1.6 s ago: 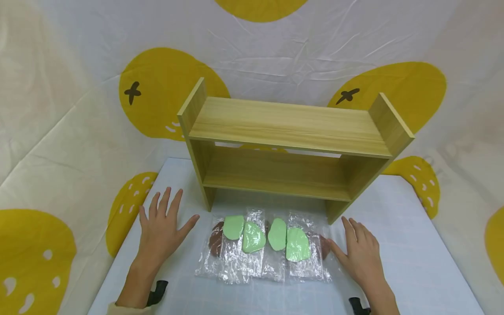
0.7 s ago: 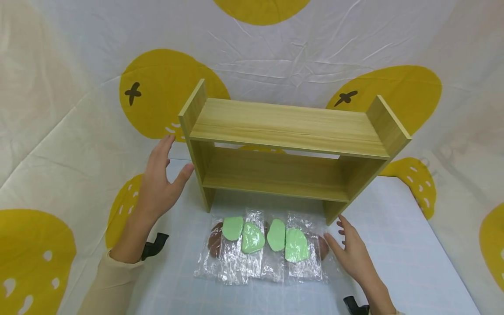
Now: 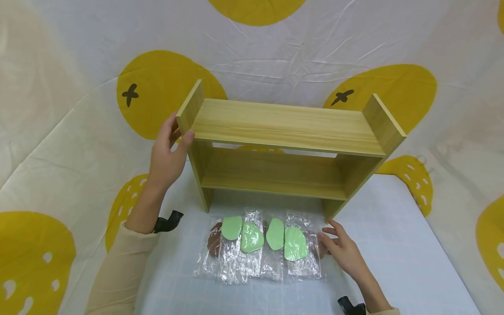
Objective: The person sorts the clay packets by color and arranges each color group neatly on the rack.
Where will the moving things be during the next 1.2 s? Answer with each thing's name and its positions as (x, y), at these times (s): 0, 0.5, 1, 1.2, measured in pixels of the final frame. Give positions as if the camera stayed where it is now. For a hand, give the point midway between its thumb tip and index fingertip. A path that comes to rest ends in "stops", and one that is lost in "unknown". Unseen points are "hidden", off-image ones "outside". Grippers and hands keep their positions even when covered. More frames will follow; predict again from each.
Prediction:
right hand: (323, 228) (319, 236) (315, 236) (313, 238)

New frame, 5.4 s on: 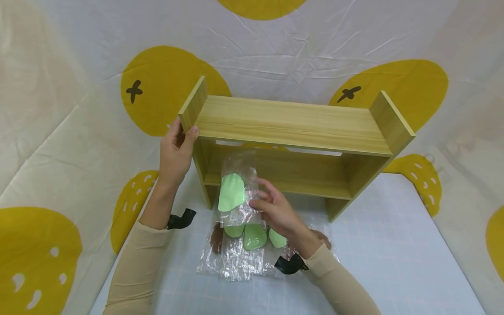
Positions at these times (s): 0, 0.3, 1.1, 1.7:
green clay packet: (239, 189) (235, 191) (234, 196) (229, 192)
right hand: (249, 193) (245, 195) (242, 218) (239, 205)

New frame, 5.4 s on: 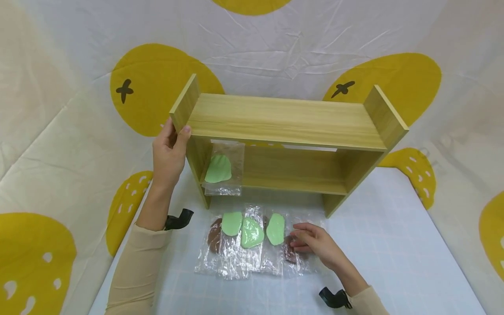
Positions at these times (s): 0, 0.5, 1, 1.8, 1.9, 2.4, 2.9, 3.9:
green clay packet: (273, 243) (273, 243) (275, 242) (276, 240) (276, 240) (276, 234) stops
right hand: (295, 232) (290, 261) (284, 263) (281, 258) (281, 257) (284, 244) (285, 238) (286, 243)

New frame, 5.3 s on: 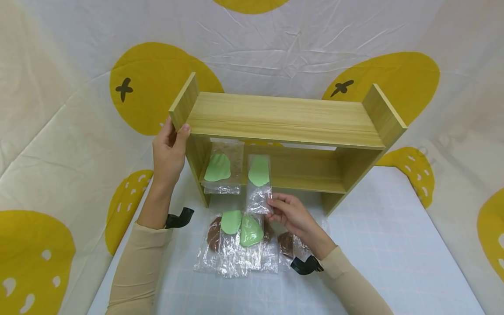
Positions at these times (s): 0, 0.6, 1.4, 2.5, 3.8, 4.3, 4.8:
green clay packet: (258, 184) (256, 175) (253, 172) stops
right hand: (267, 204) (264, 194) (263, 192) (273, 224) (266, 236) (258, 239) (256, 244)

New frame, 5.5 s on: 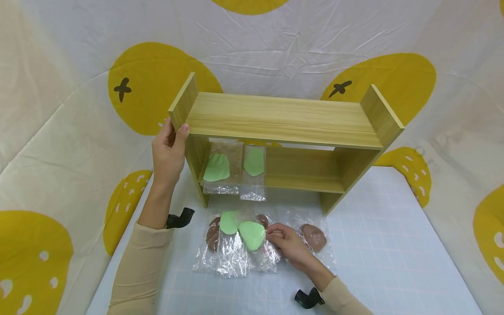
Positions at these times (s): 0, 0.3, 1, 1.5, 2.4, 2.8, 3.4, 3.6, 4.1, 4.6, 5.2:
green clay packet: (255, 241) (261, 239) (259, 243) (275, 213) (285, 199) (283, 199) (283, 194) (281, 190) (279, 186) (277, 177) (278, 171)
right hand: (265, 238) (269, 236) (271, 237) (288, 213) (297, 202) (295, 205) (292, 206) (291, 203) (289, 200) (289, 201) (285, 199)

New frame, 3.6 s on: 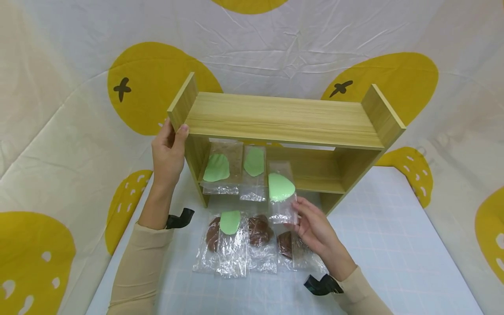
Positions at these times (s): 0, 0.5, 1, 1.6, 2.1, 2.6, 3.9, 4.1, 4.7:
green clay packet: (281, 191) (279, 186) (277, 177) (278, 171) stops
right hand: (290, 203) (289, 201) (289, 202) (285, 199) (281, 208) (268, 228) (250, 242) (244, 241) (241, 237)

